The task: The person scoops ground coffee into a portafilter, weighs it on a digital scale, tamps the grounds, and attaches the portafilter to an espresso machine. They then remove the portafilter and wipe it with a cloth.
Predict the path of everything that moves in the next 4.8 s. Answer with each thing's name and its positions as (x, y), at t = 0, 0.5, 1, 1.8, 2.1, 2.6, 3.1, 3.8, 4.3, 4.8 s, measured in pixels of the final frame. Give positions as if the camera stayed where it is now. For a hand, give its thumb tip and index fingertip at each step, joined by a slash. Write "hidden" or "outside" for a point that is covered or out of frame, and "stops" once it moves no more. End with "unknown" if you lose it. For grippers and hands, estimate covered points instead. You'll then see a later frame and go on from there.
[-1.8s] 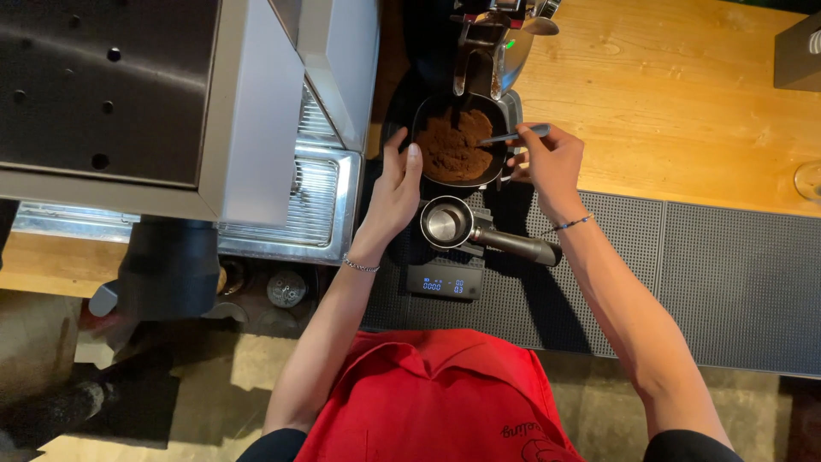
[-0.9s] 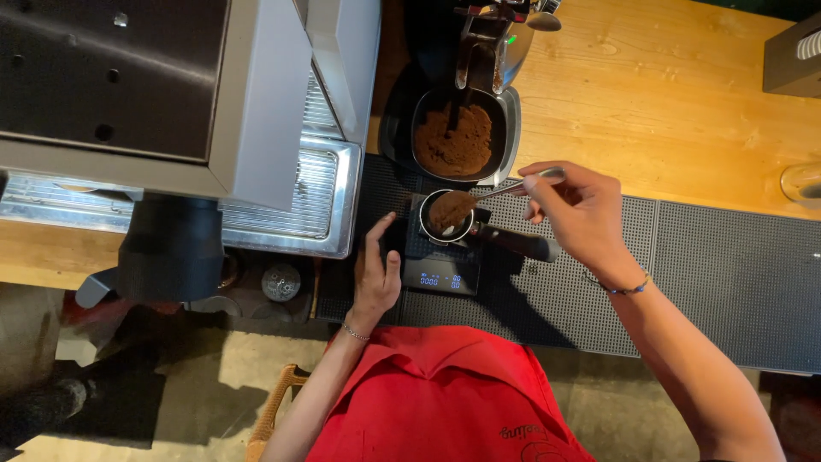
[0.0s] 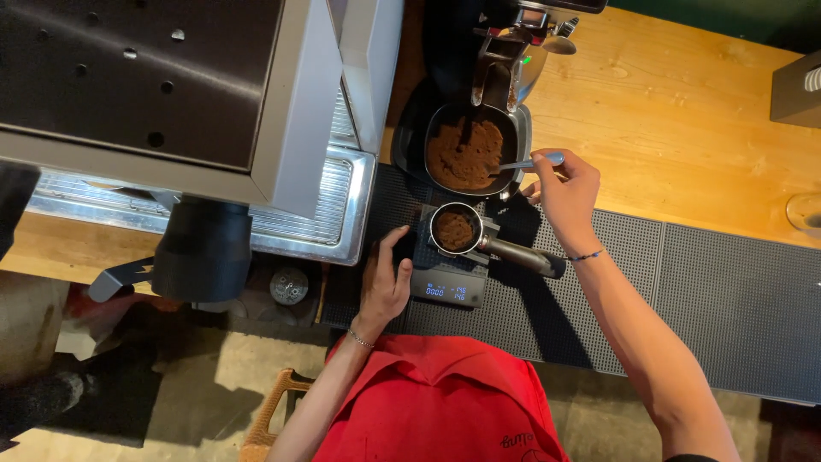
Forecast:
metal spoon: (517, 166) (533, 158) (519, 183) (512, 207) (512, 211) (524, 205) (506, 217) (554, 172) (532, 157) (537, 160)
right hand: (538, 158)/(533, 156) (569, 151)/(564, 149) (557, 169)/(552, 165) (554, 203)/(547, 195) (547, 212)/(543, 202) (568, 195)/(561, 189) (535, 214)/(530, 206) (599, 163)/(591, 163) (563, 154)/(558, 145) (573, 153)/(568, 150)

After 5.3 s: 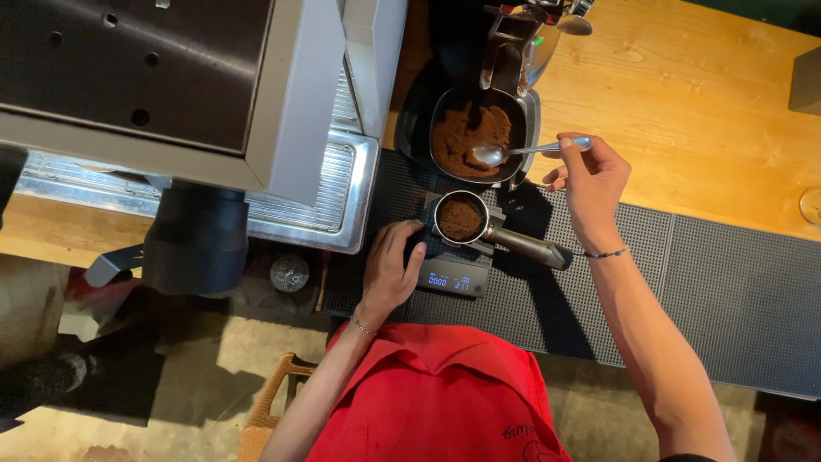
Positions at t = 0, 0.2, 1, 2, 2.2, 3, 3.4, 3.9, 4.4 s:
metal spoon: (530, 150) (527, 152) (524, 145) (550, 153) (539, 144) (535, 148) (543, 149) (549, 182) (528, 146)
left hand: (422, 245)/(422, 225) (422, 244)/(421, 226) (417, 246)/(408, 212) (410, 252)/(401, 214) stops
right hand: (564, 141)/(561, 137) (559, 143)/(556, 139) (556, 142)/(550, 134) (595, 153)/(587, 144) (577, 141)/(571, 132) (570, 142)/(563, 134) (585, 142)/(577, 134) (596, 182)/(588, 177) (559, 141)/(554, 133)

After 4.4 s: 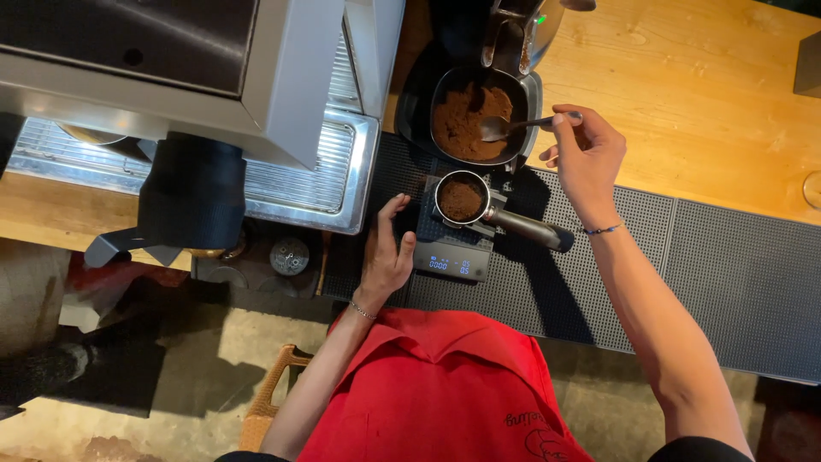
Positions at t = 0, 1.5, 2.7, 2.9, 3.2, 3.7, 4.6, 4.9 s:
metal spoon: (529, 123) (551, 150) (548, 166) (543, 157) (526, 133) (503, 149) stops
portafilter with black handle: (499, 217) (499, 217) (499, 217) (499, 217) (499, 217) (499, 217) (378, 311) (291, 345)
metal dosing ring: (462, 198) (462, 198) (462, 198) (462, 198) (462, 198) (462, 198) (360, 281) (289, 313)
left hand: (412, 231)/(402, 195) (411, 234)/(402, 197) (412, 232)/(405, 198) (412, 233)/(405, 199) (412, 229)/(405, 197) (411, 230)/(406, 198) (267, 313)/(269, 321) (207, 329)/(213, 329)
right hand: (560, 117)/(556, 109) (600, 149)/(590, 145) (598, 162)/(591, 153) (592, 149)/(583, 142) (565, 133)/(561, 127) (529, 204)/(547, 180) (365, 332)/(374, 327) (279, 351)/(288, 367)

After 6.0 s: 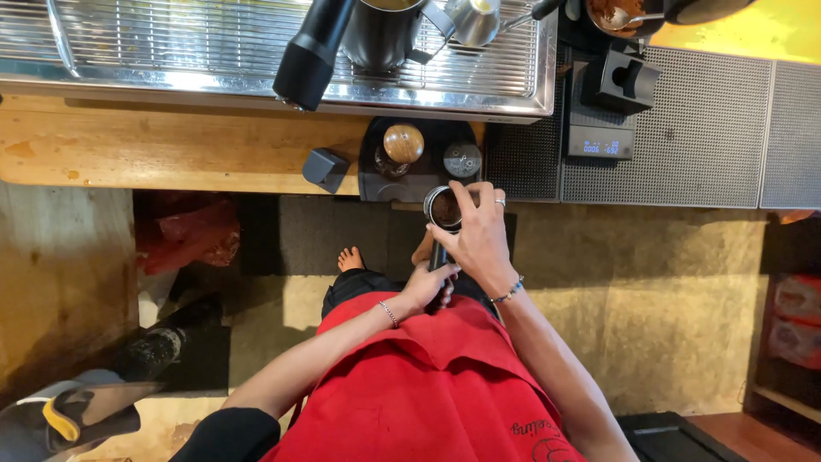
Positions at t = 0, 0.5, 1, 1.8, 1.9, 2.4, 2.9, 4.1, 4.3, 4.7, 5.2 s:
metal dosing ring: (448, 208) (521, 163) (526, 156) stops
round dark coffee distributor: (462, 159) (462, 159) (462, 159) (446, 205) (446, 205) (443, 206) (442, 204) hidden hidden (457, 151) (457, 151)
tamper with wooden handle: (402, 145) (402, 145) (402, 145) (402, 145) (402, 145) (402, 145) (402, 145) (387, 154) (404, 170) (439, 203) (442, 202)
right hand: (431, 230)/(452, 182) (482, 188)/(512, 141) (449, 183)/(456, 139) (470, 216)/(431, 210) (469, 214)/(431, 208) (465, 215)/(430, 220) (468, 223)/(421, 209) (375, 174)/(368, 138) (397, 177)/(408, 170) (437, 218)/(442, 213) (436, 213)/(443, 206)

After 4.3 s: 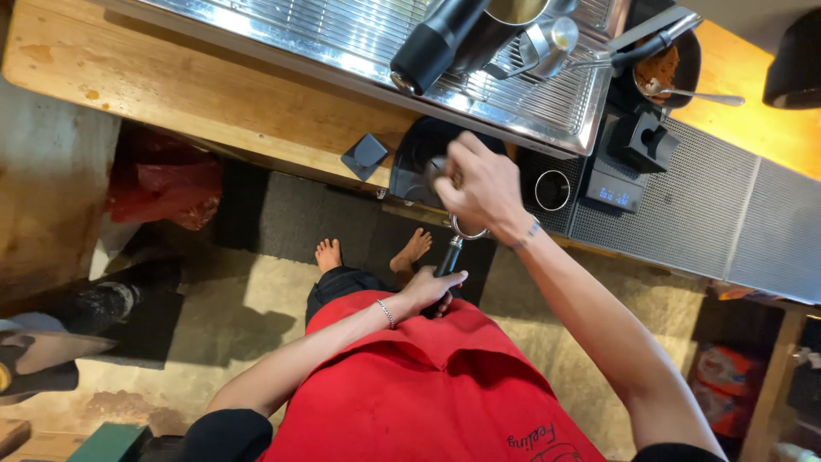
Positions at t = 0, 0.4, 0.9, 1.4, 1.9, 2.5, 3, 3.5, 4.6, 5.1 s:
portafilter with black handle: (457, 244) (458, 243) (458, 249) (456, 252) (456, 243) (459, 234) (428, 268) (316, 211) outside outside
tamper with wooden handle: (446, 175) (471, 212) (470, 210) (469, 206) (458, 178) (447, 145) stops
left hand: (465, 276)/(460, 287) (466, 276)/(461, 288) (463, 280)/(459, 291) (460, 280)/(451, 293) (463, 274)/(455, 289) (463, 287)/(449, 271) (450, 257)/(423, 192) (325, 173)/(313, 134) (122, 58)/(140, 105) (220, 102)/(208, 117)
right hand: (442, 180)/(457, 176) (472, 227)/(480, 224) (469, 222)/(478, 218) (468, 214)/(477, 217) (465, 193)/(457, 167) (442, 246)/(460, 254) (419, 310)/(425, 312) (304, 262)/(304, 259) (171, 3)/(191, 13) outside

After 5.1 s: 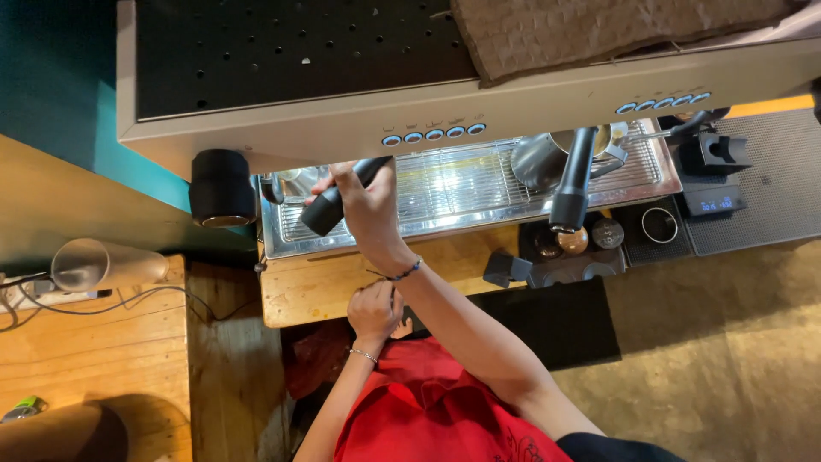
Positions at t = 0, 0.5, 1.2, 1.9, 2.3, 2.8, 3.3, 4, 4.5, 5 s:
portafilter with black handle: (357, 180) (395, 193) (401, 200) (401, 200) (401, 200) (401, 200) (401, 200) (401, 200) (401, 200) hidden
large steel pitcher: (552, 157) (552, 157) (552, 157) (485, 162) (426, 174) (421, 169) (409, 176) (409, 176) (409, 176) hidden
portafilter with black handle: (577, 169) (577, 169) (577, 169) (577, 169) (577, 169) (577, 169) (574, 172) (520, 245) (384, 403) outside
left hand: (396, 284)/(390, 298) (405, 283)/(394, 290) (403, 283)/(394, 297) (432, 311)/(428, 310) (411, 112)/(414, 111) (420, 168)/(411, 151) (391, 355)/(381, 380) (359, 393)/(365, 392) outside outside
right hand: (333, 161)/(351, 162) (367, 186)/(379, 174) (600, 193)/(628, 173) (537, 161)/(543, 151) (465, 188)/(469, 173) (456, 188)/(460, 177) (582, 160)/(574, 176) (501, 296)/(527, 309) (427, 436)/(424, 426) outside

